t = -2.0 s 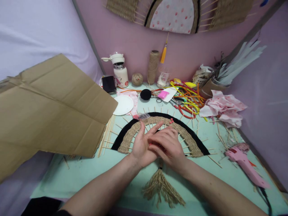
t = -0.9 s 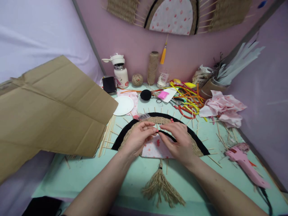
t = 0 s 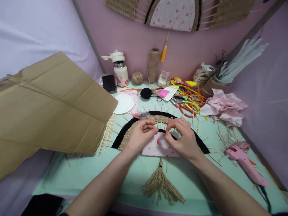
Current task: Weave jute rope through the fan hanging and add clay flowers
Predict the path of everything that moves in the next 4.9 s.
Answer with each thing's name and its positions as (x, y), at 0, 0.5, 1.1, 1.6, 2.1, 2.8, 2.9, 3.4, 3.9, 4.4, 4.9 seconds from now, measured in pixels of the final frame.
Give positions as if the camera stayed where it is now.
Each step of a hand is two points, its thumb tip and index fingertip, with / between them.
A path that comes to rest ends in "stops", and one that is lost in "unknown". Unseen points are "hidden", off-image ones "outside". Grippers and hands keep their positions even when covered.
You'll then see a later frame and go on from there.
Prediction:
small pink clay ball: (157, 129) (157, 129) (158, 129) (152, 125) (148, 130) (148, 129) (148, 129) (147, 133) (146, 137) (145, 134) (145, 136)
left hand: (159, 130)/(156, 124) (157, 127)/(153, 122) (155, 126)/(156, 123) (144, 117)/(148, 123) (140, 115)/(154, 114) (132, 113)/(149, 110) (132, 114)/(150, 110) (134, 115)/(153, 112) (138, 116)/(154, 114) (131, 114)/(149, 110) (136, 115)/(155, 113)
right hand: (167, 132)/(167, 133) (162, 140)/(160, 142) (164, 131)/(161, 132) (166, 132)/(162, 129) (153, 145)/(151, 126) (149, 154)/(145, 132) (149, 152)/(147, 129) (151, 149)/(146, 134) (153, 147)/(147, 130) (149, 155)/(144, 134) (148, 157)/(143, 134)

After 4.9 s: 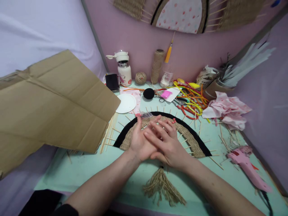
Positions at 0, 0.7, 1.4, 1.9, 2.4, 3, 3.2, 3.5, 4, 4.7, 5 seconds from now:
small pink clay ball: (148, 136) (148, 140) (177, 115) (172, 118) stops
left hand: (139, 115)/(158, 113) (141, 117)/(160, 115) (140, 116)/(157, 116) (141, 116)/(155, 117) (141, 117)/(155, 117) (142, 117)/(155, 118) (142, 117)/(155, 117) (142, 117)/(155, 118) (143, 117)/(155, 117) stops
right hand: (150, 157)/(146, 134) (157, 142)/(152, 132) (178, 116)/(176, 114) (172, 117)/(171, 117) (173, 117)/(170, 116) (178, 120)/(170, 116) (178, 120)/(171, 117) (177, 120)/(170, 119) stops

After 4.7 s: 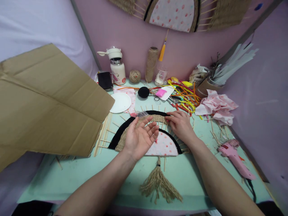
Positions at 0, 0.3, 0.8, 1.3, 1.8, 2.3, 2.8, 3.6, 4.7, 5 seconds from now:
left hand: (140, 117)/(151, 117) (140, 118)/(151, 117) (142, 119)/(152, 119) (143, 120)/(152, 120) (143, 120)/(152, 119) (152, 123)/(157, 123) (164, 120)/(172, 110) (166, 123)/(172, 112) (167, 123)/(172, 112) (164, 124)/(168, 112)
right hand: (170, 119)/(164, 118) (171, 118)/(165, 118) (168, 117)/(165, 119) (168, 116)/(166, 118) (170, 120)/(166, 119) (171, 120)/(167, 120) (176, 118)/(171, 112) stops

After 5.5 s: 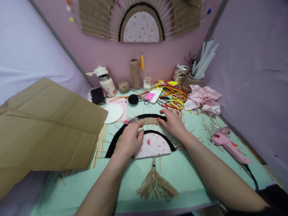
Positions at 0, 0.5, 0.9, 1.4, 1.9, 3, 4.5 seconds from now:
small pink clay lump: (148, 142) (148, 139) (149, 136) (146, 129) (145, 130) (148, 129) (132, 123)
left hand: (142, 130)/(144, 124) (148, 139)/(148, 137) (150, 137)/(150, 138) (144, 128)/(143, 123) (142, 126)/(142, 122) (146, 128)/(145, 124) (124, 121)/(124, 119)
right hand: (159, 119)/(159, 114) (159, 118)/(158, 114) (162, 115)/(160, 112) (160, 117)/(157, 115) (149, 133)/(146, 128) (149, 132)/(145, 129) (135, 121)/(134, 123)

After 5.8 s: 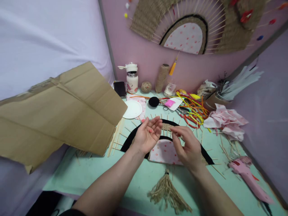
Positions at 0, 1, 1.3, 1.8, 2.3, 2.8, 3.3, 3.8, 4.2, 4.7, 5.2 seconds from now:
small pink clay lump: (159, 125) hidden hidden hidden hidden hidden (160, 135) (161, 137) (170, 130) (170, 132) (169, 134)
left hand: (149, 118)/(157, 116) (142, 116)/(160, 116) (141, 117)/(159, 116) (140, 117)/(158, 115) (144, 118)/(161, 117) (146, 118)/(165, 118) (150, 119)/(166, 119) (153, 118)/(167, 121) (170, 132)/(169, 128) (171, 133)/(167, 131) (172, 133)/(168, 131)
right hand: (173, 135)/(169, 128) (152, 152)/(151, 134) (153, 152)/(151, 133) (152, 156)/(149, 136) (152, 161)/(150, 134) (156, 153)/(154, 131) (161, 140)/(158, 128) (165, 138)/(162, 136) (173, 133)/(168, 129) (172, 134)/(170, 132) (175, 134)/(174, 134)

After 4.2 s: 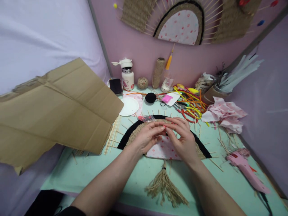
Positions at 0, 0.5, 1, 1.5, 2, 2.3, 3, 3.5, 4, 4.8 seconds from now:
small pink clay lump: (165, 126) (165, 128) (165, 129) (166, 134) (168, 140) (167, 139) (165, 136) (143, 132) hidden hidden
left hand: (165, 127)/(165, 123) (166, 128)/(163, 127) (168, 129)/(163, 127) (176, 142)/(172, 141) (176, 146)/(174, 139) (176, 143)/(175, 137) (165, 136)/(169, 136) (139, 113)/(151, 111) (134, 112)/(154, 109) (133, 111)/(152, 108)
right hand: (168, 129)/(163, 125) (168, 130)/(165, 127) (171, 129)/(170, 129) (162, 115)/(161, 116) (150, 117)/(150, 118) (150, 119)/(149, 120) (153, 117)/(151, 116) (155, 135)/(151, 121) (147, 149)/(143, 127) (150, 142)/(145, 129)

